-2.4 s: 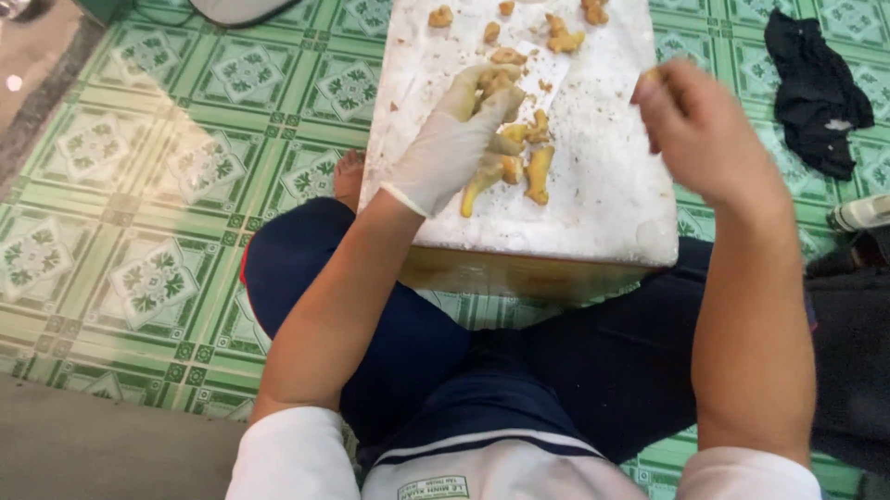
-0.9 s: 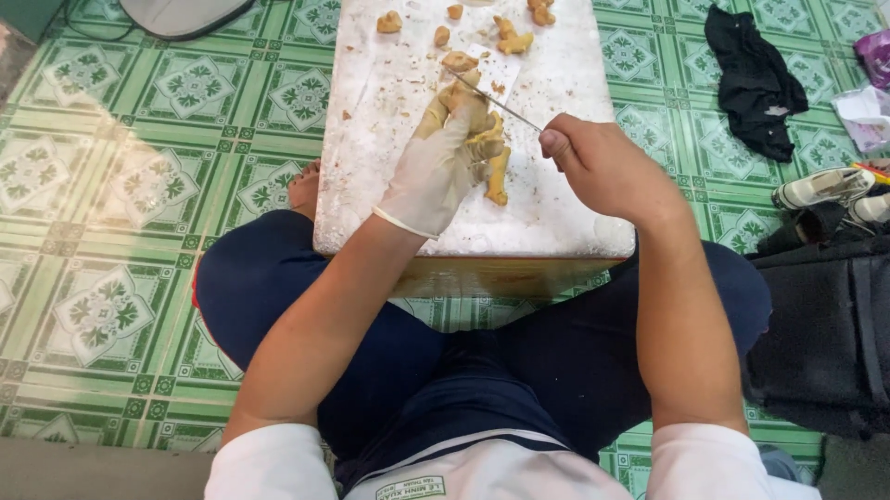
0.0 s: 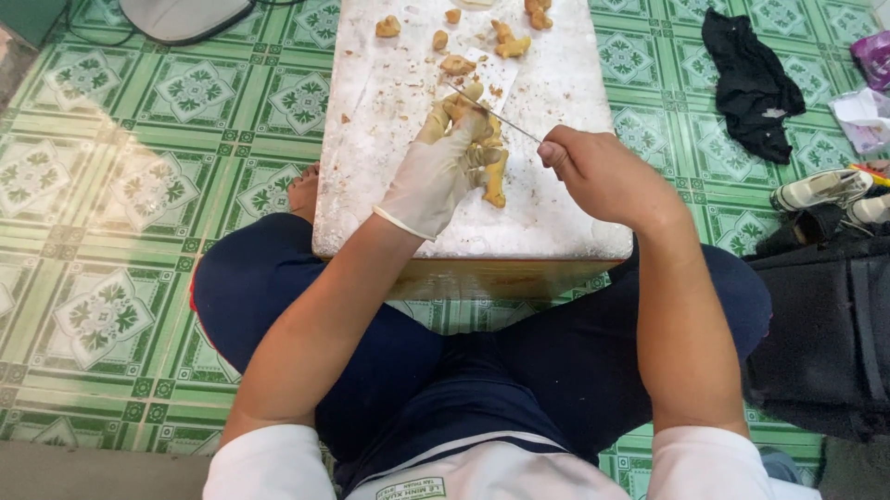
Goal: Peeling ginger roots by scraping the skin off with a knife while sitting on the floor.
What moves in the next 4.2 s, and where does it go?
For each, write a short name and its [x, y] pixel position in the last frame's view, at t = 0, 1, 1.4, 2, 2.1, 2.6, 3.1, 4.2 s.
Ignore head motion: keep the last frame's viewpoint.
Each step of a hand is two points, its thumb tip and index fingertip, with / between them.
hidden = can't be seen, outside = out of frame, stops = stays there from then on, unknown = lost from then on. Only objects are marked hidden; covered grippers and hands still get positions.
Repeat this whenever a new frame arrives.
yellow-handled knife: [531, 137] [635, 166] [615, 153] [618, 159] [567, 156] [549, 158] [539, 166] [526, 168]
knobby ginger piece: [463, 106] [331, 86] [301, 114] [434, 132] [477, 144] [473, 141] [469, 143] [464, 152]
left hand: [471, 117]/[477, 98] [348, 90]/[336, 59] [313, 106]/[296, 97] [451, 136]/[449, 114] [488, 157]/[487, 124] [474, 149]/[472, 125] [473, 155]/[473, 124] [481, 158]/[472, 136]
right hand: [545, 148]/[550, 164] [649, 171]/[659, 191] [623, 166]/[625, 194] [630, 161]/[622, 190] [592, 160]/[583, 188] [565, 155]/[570, 186] [548, 162]/[562, 192] [534, 173]/[548, 192]

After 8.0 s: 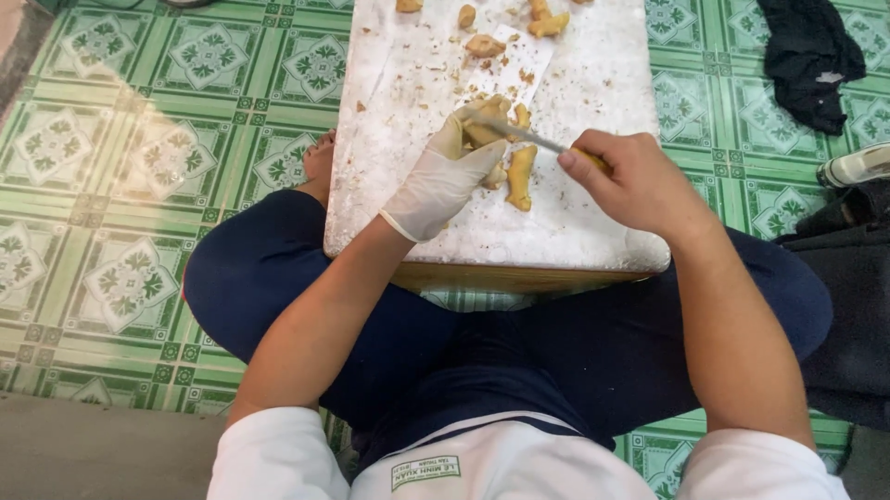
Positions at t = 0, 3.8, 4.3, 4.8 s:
yellow-handled knife: [553, 147] [519, 168] [524, 156] [553, 154]
knobby ginger piece: [483, 126] [459, 125] [461, 118] [476, 127]
left hand: [503, 145]/[489, 105] [483, 139]/[465, 115] [481, 129]/[475, 107] [507, 157]/[488, 128]

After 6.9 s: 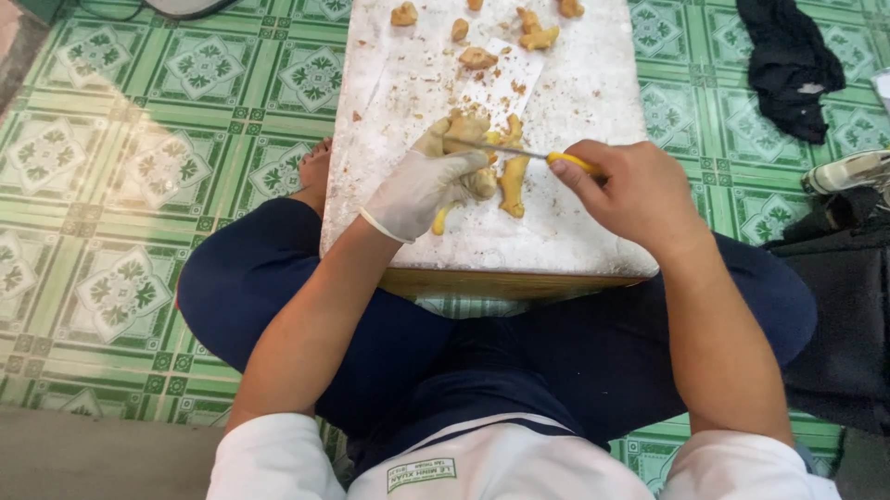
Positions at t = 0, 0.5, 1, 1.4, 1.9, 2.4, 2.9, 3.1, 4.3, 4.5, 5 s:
yellow-handled knife: [540, 156] [543, 153] [549, 143] [543, 152] [529, 170] [526, 168] [521, 166] [526, 149] [537, 146] stops
knobby ginger piece: [466, 133] [470, 132] [465, 138] [453, 146] [462, 150] [458, 147] [458, 144] [458, 143] [458, 116] [457, 112] [454, 132]
left hand: [480, 161]/[476, 128] [485, 154]/[484, 115] [474, 121]/[482, 118] [439, 114]/[476, 116] [440, 112]/[499, 140] [444, 115]/[497, 137] [444, 109]/[495, 133] [448, 109]/[499, 133] [445, 116]/[452, 71] [442, 116]/[441, 70] [431, 115]/[474, 105]
right hand: [559, 162]/[569, 167] [568, 154]/[576, 160] [571, 153]/[572, 155] [565, 165]/[568, 165] [555, 177]/[556, 178] [550, 173]/[547, 177] [547, 171]/[549, 175] [549, 160]/[552, 169] [554, 157]/[560, 152] stops

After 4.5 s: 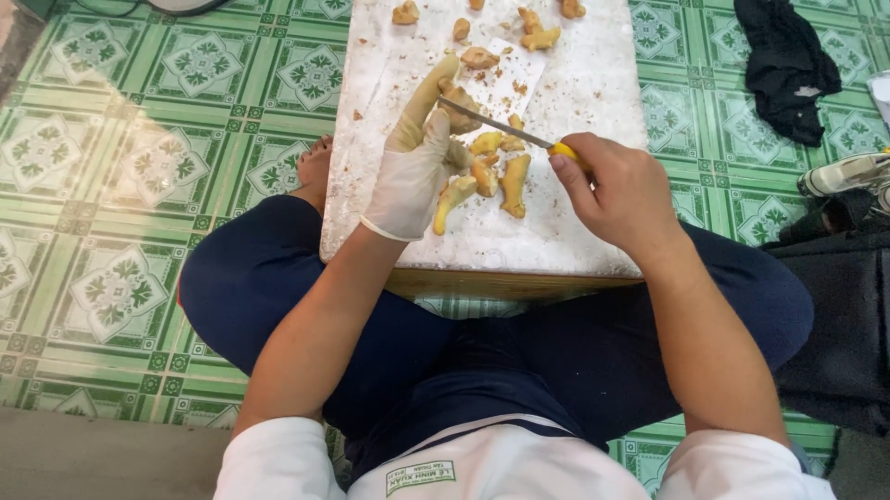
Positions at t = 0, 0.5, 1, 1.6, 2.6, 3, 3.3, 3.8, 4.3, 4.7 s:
yellow-handled knife: [540, 143] [542, 141] [551, 161] [554, 140] [560, 133] [561, 154] [541, 162] [566, 145] [576, 126] [575, 139]
knobby ginger piece: [460, 111] [458, 131] [456, 145] [467, 136] [468, 130] [470, 147] [468, 144] [459, 141] [443, 135] hidden
left hand: [446, 115]/[445, 69] [435, 113]/[478, 104] [443, 116]/[482, 136] [445, 115]/[469, 132] [434, 120]/[463, 75] [374, 95]/[452, 72] [366, 95]/[446, 69] [364, 96]/[438, 71] [432, 133]/[433, 79] [438, 92]/[422, 94]
right hand: [559, 156]/[564, 150] [560, 156]/[567, 146] [561, 168]/[567, 158] [570, 152]/[577, 142] [579, 146]/[585, 135] [564, 160]/[573, 150] [557, 167]/[565, 156] [566, 154]/[578, 144] [584, 138]/[604, 129] [593, 156]/[613, 135]

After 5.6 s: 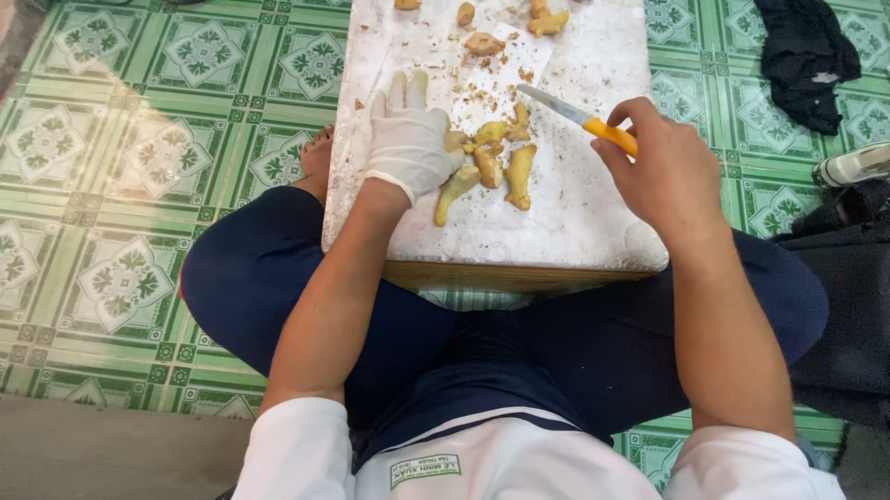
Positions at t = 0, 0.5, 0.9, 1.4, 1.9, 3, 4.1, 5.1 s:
yellow-handled knife: [587, 122] [607, 78] [539, 130] [536, 143] [531, 159] [529, 151] stops
elongated ginger piece: [453, 142] [454, 97] [481, 91] [498, 103] [502, 125] [495, 122] [483, 113] [488, 111]
left hand: [457, 147]/[436, 130] [461, 101]/[430, 48] [460, 120]/[448, 88] [492, 161]/[490, 73] [497, 168]/[495, 111] [514, 149]/[496, 110] [497, 147]/[497, 86] [497, 138]/[487, 83]
right hand: [601, 142]/[620, 126] [619, 113]/[639, 86] [563, 161]/[574, 127] [558, 165]/[563, 139] [552, 177]/[552, 150] [549, 171]/[550, 148] [541, 180]/[550, 157] [539, 180]/[544, 163]

